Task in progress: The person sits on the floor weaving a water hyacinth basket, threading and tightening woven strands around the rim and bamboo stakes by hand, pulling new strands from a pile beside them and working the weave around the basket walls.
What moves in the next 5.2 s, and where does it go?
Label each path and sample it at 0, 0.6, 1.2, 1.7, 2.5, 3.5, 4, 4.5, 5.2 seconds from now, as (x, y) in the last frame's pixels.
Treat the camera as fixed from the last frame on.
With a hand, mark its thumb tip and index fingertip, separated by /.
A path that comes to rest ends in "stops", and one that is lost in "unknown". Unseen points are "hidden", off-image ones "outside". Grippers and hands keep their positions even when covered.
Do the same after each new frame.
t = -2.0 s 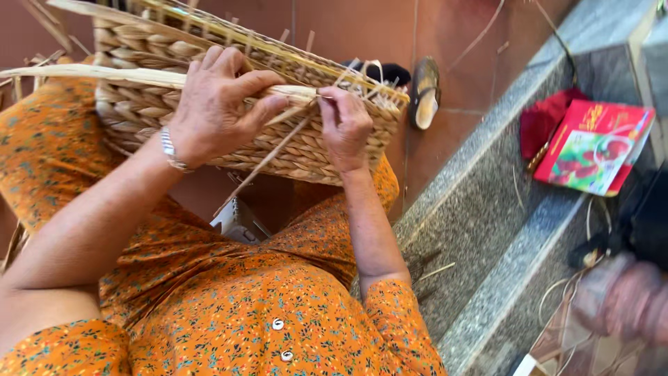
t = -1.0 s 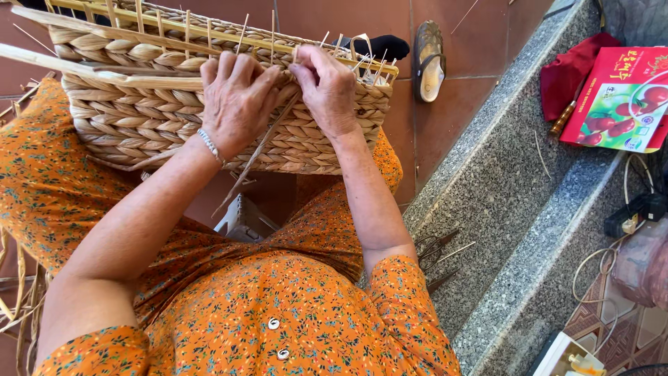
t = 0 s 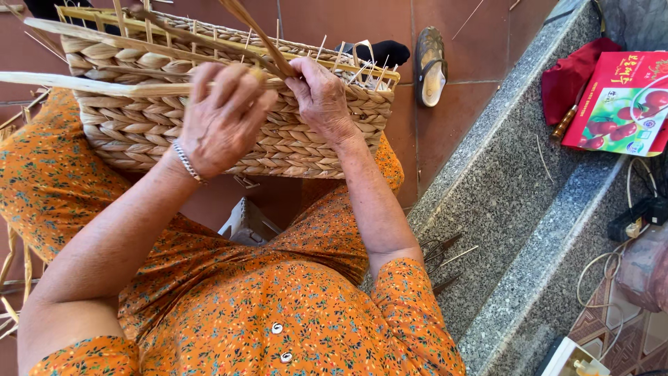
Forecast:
woven water hyacinth basket: (230, 96) (231, 96) (235, 97) (235, 100) (235, 99) (233, 99) (231, 102) (240, 118) (255, 105)
long water hyacinth weaving strands: (157, 89) (158, 138) (181, 138) (154, 145) (149, 148) (283, 59) (285, 58) (295, 60) (311, 48)
left hand: (254, 101)/(265, 89) (266, 92)/(267, 91) (216, 65)/(218, 69) (233, 117)/(229, 104) (210, 144)/(212, 129) (256, 103)/(274, 80) (236, 103)/(256, 98) (248, 88)/(282, 85) (274, 73)/(281, 78)
right hand: (287, 76)/(290, 69) (284, 75)/(283, 64) (278, 71)/(285, 74) (282, 67)/(288, 72) (279, 74)/(268, 68) (275, 126)/(277, 119) (259, 132)/(270, 123) (252, 138)/(267, 126) (266, 91)/(280, 84)

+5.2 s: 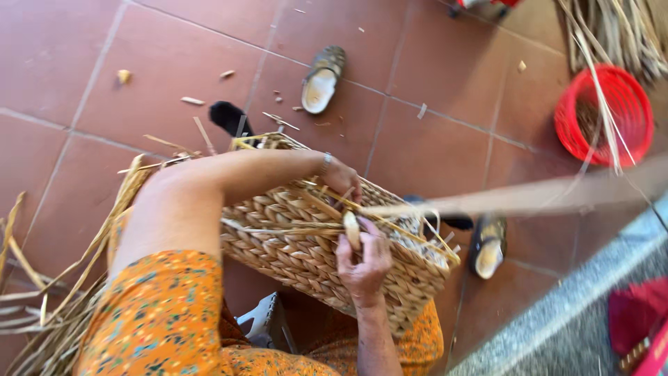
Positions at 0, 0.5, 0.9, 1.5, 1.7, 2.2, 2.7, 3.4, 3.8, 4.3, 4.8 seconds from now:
woven water hyacinth basket: (329, 235) (330, 228) (315, 232) (302, 227) (309, 234) (313, 233) (314, 231) (316, 229) (317, 232) (315, 227) (309, 220)
long water hyacinth weaving strands: (391, 210) (404, 244) (341, 207) (296, 174) (312, 184) (302, 193) (295, 180) (288, 179) (322, 188) (322, 207) (302, 229)
left hand: (354, 211)/(357, 215) (331, 186)/(331, 176) (338, 197)/(331, 188) (349, 200)/(343, 188) (342, 198)/(340, 187) (312, 195)/(312, 193) (296, 191)/(308, 179) (291, 182)/(293, 176) (322, 180)/(324, 182) (333, 209)/(320, 210) (282, 244)/(280, 239)
right hand: (344, 235)/(357, 235) (342, 225)/(347, 211) (372, 263)/(375, 254) (442, 318)/(451, 313) (413, 289)/(418, 285) (343, 229)/(360, 212) (360, 242)/(376, 230) (428, 285)/(441, 280) (421, 286)/(439, 279) stops

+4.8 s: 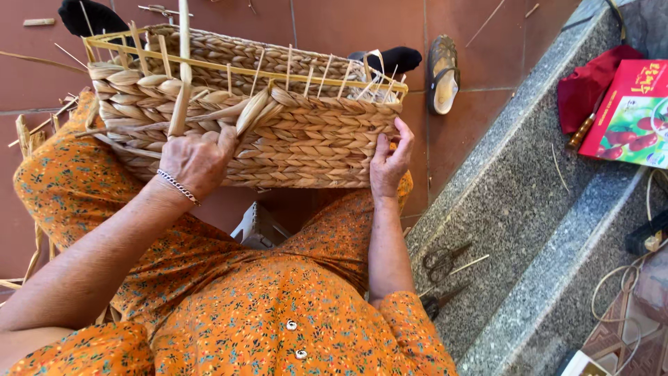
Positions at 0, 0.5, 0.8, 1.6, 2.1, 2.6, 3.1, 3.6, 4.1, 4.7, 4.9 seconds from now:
woven water hyacinth basket: (245, 110) (243, 109) (244, 108) (256, 106) (289, 114) (290, 113) (288, 116) (286, 111) stops
long water hyacinth weaving strands: (240, 120) (236, 140) (151, 83) (158, 79) (195, 118) (189, 137) (190, 123) (189, 126) (193, 143) (192, 143) (187, 125)
left hand: (227, 143)/(222, 140) (188, 164)/(186, 152) (96, 106)/(83, 100) (121, 66)/(113, 56) (174, 126)/(158, 129) (278, 168)/(251, 127) (230, 124)/(226, 117) (275, 126)/(282, 95) (281, 81)/(276, 83) (289, 120)/(288, 117) (299, 134)/(302, 127)
right hand: (380, 133)/(397, 120) (378, 132)/(398, 119) (379, 131)/(405, 115) (394, 112)/(391, 107) (409, 101)/(424, 93) (308, 101)/(299, 91) (307, 111)/(293, 85) (309, 88)/(303, 81) (313, 90)/(302, 75) (298, 90)/(294, 79) (290, 89)/(293, 86)

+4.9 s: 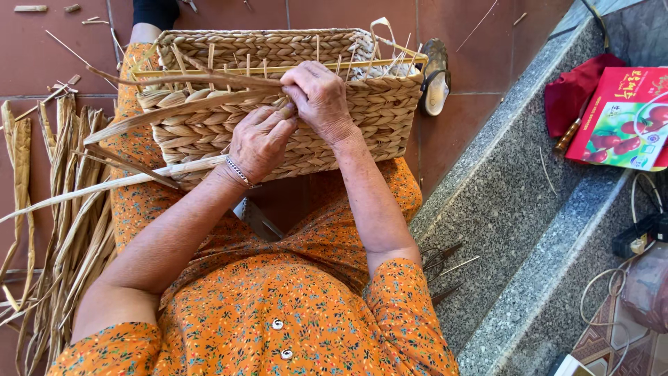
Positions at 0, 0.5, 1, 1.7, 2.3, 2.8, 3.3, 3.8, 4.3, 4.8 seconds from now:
long water hyacinth weaving strands: (177, 115) (178, 120) (207, 166) (191, 141) (172, 113) (189, 98) (182, 103) (170, 114) (221, 102) (181, 106)
left hand: (291, 129)/(294, 122) (253, 109)/(250, 98) (227, 126)/(212, 127) (225, 182)/(220, 141) (236, 93)/(225, 91) (260, 100)/(260, 90) (273, 112)/(272, 109) (239, 95)/(238, 84) (233, 99)/(216, 103) (162, 115)/(142, 117)
right hand: (283, 84)/(286, 80) (282, 84)/(288, 81) (280, 74)/(286, 76) (287, 70)/(299, 70) (280, 97)/(274, 84) (287, 82)/(286, 78) (278, 83)/(276, 75) (271, 87)/(275, 87) (261, 81)/(264, 74) (258, 66)/(264, 66)

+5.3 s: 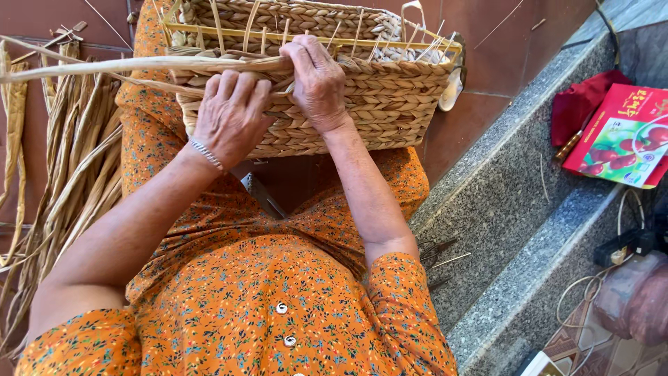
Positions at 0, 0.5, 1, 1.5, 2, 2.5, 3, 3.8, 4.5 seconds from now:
long water hyacinth weaving strands: (177, 65) (158, 60) (180, 111) (177, 125) (215, 103) (194, 84) (197, 96) (149, 59) (148, 40)
left hand: (269, 119)/(265, 90) (250, 61)/(238, 45) (282, 60)/(281, 40) (283, 92)/(281, 89) (221, 62)/(219, 61) (168, 97)/(164, 93) (195, 117)/(207, 106) (239, 60)/(241, 41) (264, 69)/(265, 61)
right hand: (293, 56)/(286, 49) (283, 65)/(280, 55) (301, 58)/(296, 49) (284, 58)/(283, 44) (282, 53)/(288, 53) (283, 44)/(290, 37) (288, 41)/(293, 36) (274, 60)/(277, 55) (276, 50)/(274, 45)

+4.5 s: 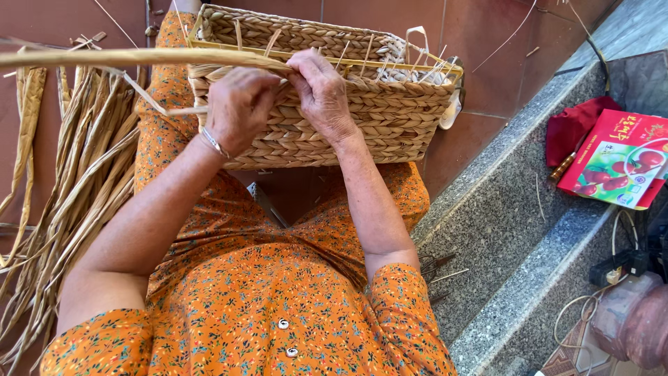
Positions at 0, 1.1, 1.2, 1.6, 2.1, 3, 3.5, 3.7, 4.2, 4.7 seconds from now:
woven water hyacinth basket: (318, 92) (319, 100) (313, 102) (317, 95) (323, 89) (325, 87) (324, 88) (322, 87) (318, 88) (310, 72)
long water hyacinth weaving strands: (167, 57) (214, 80) (227, 77) (178, 70) (156, 56) (201, 69) (221, 132) (214, 132) (183, 116) (187, 150)
left hand: (274, 88)/(276, 80) (210, 86)/(203, 81) (239, 100)/(233, 92) (244, 100)/(239, 97) (226, 72)/(229, 68) (243, 71)/(241, 71) (233, 79)/(222, 30) (195, 72)/(192, 62) (134, 125)/(135, 123) unknown
right hand: (287, 70)/(285, 66) (271, 47)/(281, 40) (268, 47)/(267, 45) (280, 88)/(267, 66) (267, 73)/(270, 67) (271, 67)/(270, 55) (277, 73)/(269, 65) (271, 58)/(276, 61) (282, 54)/(282, 39) (301, 29)/(301, 17)

